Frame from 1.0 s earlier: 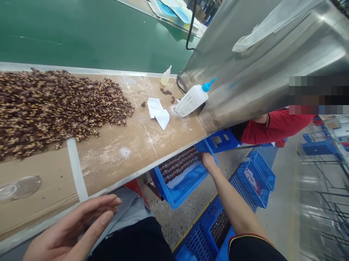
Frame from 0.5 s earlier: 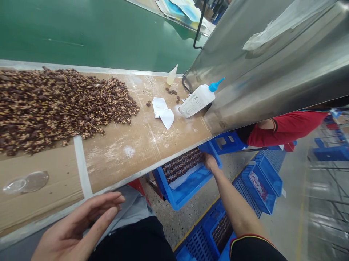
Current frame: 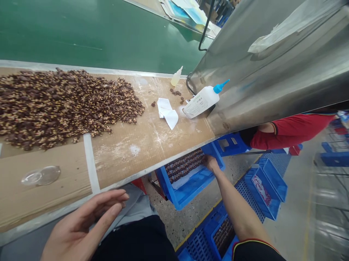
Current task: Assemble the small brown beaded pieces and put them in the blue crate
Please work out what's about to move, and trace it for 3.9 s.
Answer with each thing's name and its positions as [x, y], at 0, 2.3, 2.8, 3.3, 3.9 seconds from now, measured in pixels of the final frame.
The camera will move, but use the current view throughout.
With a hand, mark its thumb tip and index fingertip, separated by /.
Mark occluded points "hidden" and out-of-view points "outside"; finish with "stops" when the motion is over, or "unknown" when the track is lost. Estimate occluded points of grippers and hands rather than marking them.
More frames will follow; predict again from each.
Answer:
small brown and gold beaded piece: hidden hidden hidden [10, 245] outside

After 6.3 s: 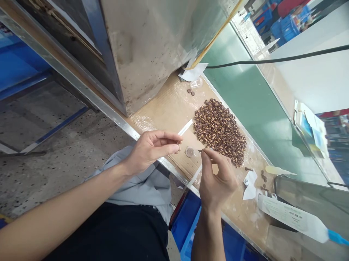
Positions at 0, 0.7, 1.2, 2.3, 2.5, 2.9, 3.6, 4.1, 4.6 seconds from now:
small brown and gold beaded piece: [200, 151] [197, 151] [196, 149] [211, 150] [220, 156] [209, 166] [202, 167] stops
small round brown base: [179, 143] [179, 143] [180, 143] hidden hidden hidden [195, 168] stops
left hand: [182, 149]/[181, 141] [182, 149]/[181, 141] [182, 149]/[182, 141] [181, 147]/[181, 143] [184, 150]/[185, 146] [194, 162]/[192, 160] [199, 165]/[192, 165] [198, 164]/[191, 166] [201, 165]/[193, 164]
right hand: [205, 152]/[204, 150] [203, 152]/[200, 152] [203, 151]/[199, 150] [215, 154]/[215, 151] [223, 159]/[226, 156] [213, 168]/[216, 166] [206, 166]/[207, 165] [203, 168]/[205, 165] [202, 168]/[205, 168]

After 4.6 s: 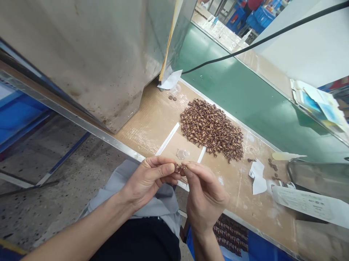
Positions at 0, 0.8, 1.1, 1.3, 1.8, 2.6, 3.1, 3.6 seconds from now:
small brown and gold beaded piece: [182, 168] [181, 167] [201, 168] [229, 173] [222, 171] [222, 171] [217, 188] [213, 188]
small round brown base: [177, 170] [179, 168] [197, 167] [226, 172] [220, 170] [221, 170] [213, 188] [209, 190]
left hand: [179, 165]/[176, 167] [181, 166]/[177, 165] [170, 153]/[173, 159] [163, 150]/[166, 156] [162, 150]/[164, 155] [163, 151]/[164, 154] [205, 193]/[200, 205] [207, 191]/[196, 208]
right hand: [186, 169]/[186, 168] [184, 170]/[184, 169] [209, 169]/[208, 168] [231, 175]/[230, 173] [226, 174]/[223, 172] [228, 174]/[223, 171] [221, 189]/[222, 187] [221, 190]/[221, 191]

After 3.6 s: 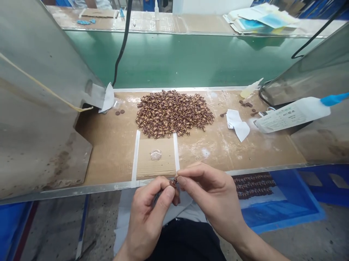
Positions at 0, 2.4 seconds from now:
left hand: [173, 185]/[175, 205] [190, 179]/[185, 198]
right hand: [179, 178]/[177, 180] [269, 185]/[275, 184]

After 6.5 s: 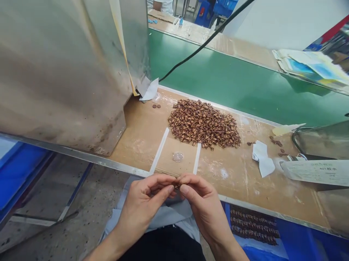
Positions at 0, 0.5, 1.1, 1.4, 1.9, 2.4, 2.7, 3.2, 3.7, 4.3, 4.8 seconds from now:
small brown and gold beaded piece: [178, 186] [180, 194] [196, 160] [181, 158] [176, 158] [178, 156] [177, 157] [178, 155] [178, 154] [179, 153] [189, 153]
small round brown base: [175, 188] [177, 198] hidden hidden hidden hidden hidden hidden hidden hidden hidden
left hand: [176, 187]/[177, 183] [181, 198]/[176, 197] [158, 158]/[160, 154] [155, 156]/[158, 152] [153, 157]/[158, 154] [153, 157]/[158, 154] [154, 157]/[158, 153] [154, 157]/[158, 153] [154, 158]/[158, 154] [154, 158]/[158, 154] [155, 162]/[159, 157]
right hand: [182, 188]/[181, 185] [185, 191]/[187, 190] [199, 163]/[200, 160] [187, 158]/[184, 157] [182, 157]/[175, 157] [182, 156]/[180, 155] [181, 156]/[180, 156] [181, 155]/[179, 155] [182, 153]/[179, 153] [183, 152]/[181, 152] [194, 153]/[193, 151]

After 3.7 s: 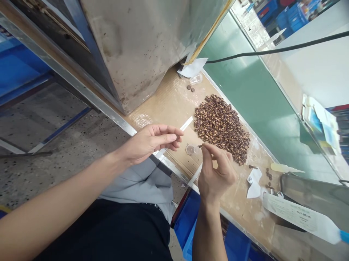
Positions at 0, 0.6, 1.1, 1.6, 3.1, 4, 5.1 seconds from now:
small brown and gold beaded piece: [200, 146] [201, 145] [216, 150] [209, 165] [201, 165] [200, 165] [222, 169]
small round brown base: hidden hidden hidden hidden [198, 166] [200, 167] [220, 167]
left hand: [181, 138]/[183, 137] [180, 138]/[183, 136] [183, 143]/[184, 140] [194, 158]/[190, 159] [203, 162]/[196, 161] [208, 164]/[197, 162] [176, 140]/[174, 145]
right hand: [205, 147]/[203, 145] [207, 147]/[205, 145] [221, 153]/[223, 151] [213, 166]/[213, 165] [202, 167]/[207, 167] [200, 169]/[206, 169] [225, 172]/[223, 168]

